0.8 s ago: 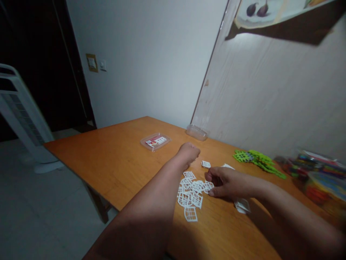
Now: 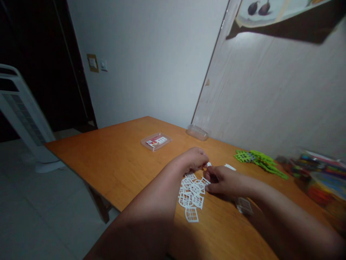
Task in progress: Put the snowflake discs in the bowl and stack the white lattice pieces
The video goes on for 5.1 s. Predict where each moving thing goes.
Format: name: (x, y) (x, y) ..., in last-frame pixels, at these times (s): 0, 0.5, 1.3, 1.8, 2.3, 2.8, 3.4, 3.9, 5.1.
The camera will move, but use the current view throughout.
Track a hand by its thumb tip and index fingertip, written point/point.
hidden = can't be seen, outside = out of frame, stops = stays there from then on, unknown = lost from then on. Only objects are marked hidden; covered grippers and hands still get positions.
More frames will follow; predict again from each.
white lattice piece: (205, 183) (209, 169) (206, 163) (206, 164) (207, 164) (207, 164) hidden hidden hidden
white lattice piece: hidden (212, 185) (212, 185) (212, 185) (212, 186) (211, 182) (208, 160) (209, 159) hidden
left hand: (208, 165)/(208, 165) (212, 167)/(210, 167) (201, 155)/(200, 155) (201, 155)/(200, 155) (202, 156)/(200, 156) (205, 159)/(204, 159) (207, 163)/(207, 160) (208, 160)/(209, 159) (198, 147)/(197, 147)
right hand: (211, 190)/(212, 184) (211, 171)/(215, 171) (209, 166)/(210, 163) (207, 167)/(207, 165) (212, 179)/(215, 176) (214, 189)/(215, 182) (209, 165)/(213, 162) (209, 161)/(211, 162) (202, 189)/(198, 181)

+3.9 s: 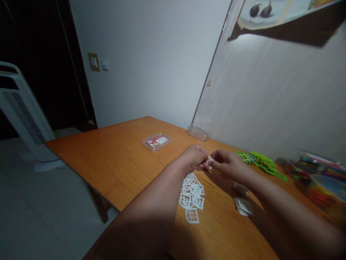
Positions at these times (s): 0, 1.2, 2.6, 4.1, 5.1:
white lattice piece: hidden (197, 187) (210, 159) hidden hidden
left hand: (209, 161)/(209, 160) (198, 148)/(197, 148) (202, 152)/(201, 152) (209, 158)/(208, 156) (202, 152)/(201, 152)
right hand: (209, 162)/(212, 163) (202, 190)/(198, 182) (212, 164)/(211, 160) (208, 157)/(211, 158) (208, 170)/(207, 167)

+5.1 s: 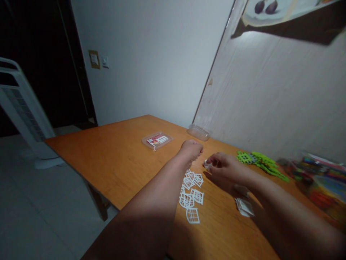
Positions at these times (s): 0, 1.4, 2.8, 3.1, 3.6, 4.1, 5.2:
white lattice piece: (198, 180) (198, 180) (210, 157) (209, 155) (209, 163) stops
left hand: (203, 151)/(202, 152) (203, 150)/(201, 151) (211, 157)/(210, 155) (208, 155)/(207, 152) (205, 152)/(204, 152) (205, 152)/(204, 153) (199, 148)/(199, 149)
right hand: (208, 170)/(207, 167) (214, 161)/(213, 158) (209, 157)/(211, 157) (210, 160)/(211, 158) (209, 168)/(210, 164) (208, 168)/(209, 165) (265, 196)/(277, 215)

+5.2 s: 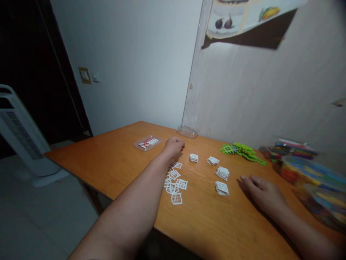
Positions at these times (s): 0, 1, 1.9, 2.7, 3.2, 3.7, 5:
white lattice piece: (177, 165) (177, 165) hidden (200, 174) (200, 174) (200, 174) hidden
white lattice piece: hidden hidden hidden (179, 165) (177, 164) (199, 169) (199, 173)
left hand: (184, 145)/(184, 146) (171, 172)/(163, 173) unknown
right hand: (242, 179)/(252, 194) (236, 177)/(238, 186) (238, 177)/(238, 185) (236, 177)/(239, 187) stops

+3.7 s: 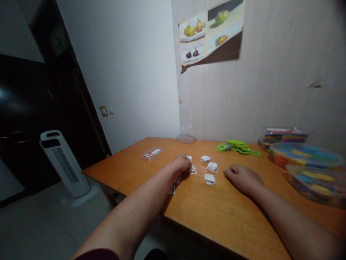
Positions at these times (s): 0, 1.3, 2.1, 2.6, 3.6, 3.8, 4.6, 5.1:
white lattice piece: (172, 174) (172, 174) (172, 174) (173, 173) (193, 170) (193, 170) (193, 170) hidden
left hand: (194, 167)/(191, 168) (179, 169)/(177, 164) (188, 165)/(187, 165) (172, 178)/(168, 176) (192, 169)/(190, 168) (179, 170)/(177, 169) unknown

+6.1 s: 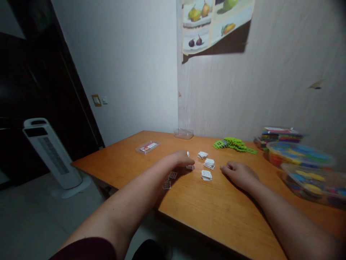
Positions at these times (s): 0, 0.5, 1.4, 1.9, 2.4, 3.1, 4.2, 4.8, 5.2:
white lattice piece: (173, 175) (174, 175) (189, 165) (189, 165) (189, 165) hidden hidden hidden hidden
white lattice piece: hidden hidden hidden (173, 171) (176, 165) (190, 165) stops
white lattice piece: hidden hidden hidden hidden hidden hidden (160, 173) (163, 174) (167, 170)
left hand: (192, 166)/(188, 165) (172, 181)/(173, 174) (188, 165)/(185, 164) (174, 175)/(171, 170) (175, 169)/(175, 165) (191, 163)/(187, 163) (182, 167)/(183, 162) (158, 179)/(164, 175) (167, 174)/(164, 170)

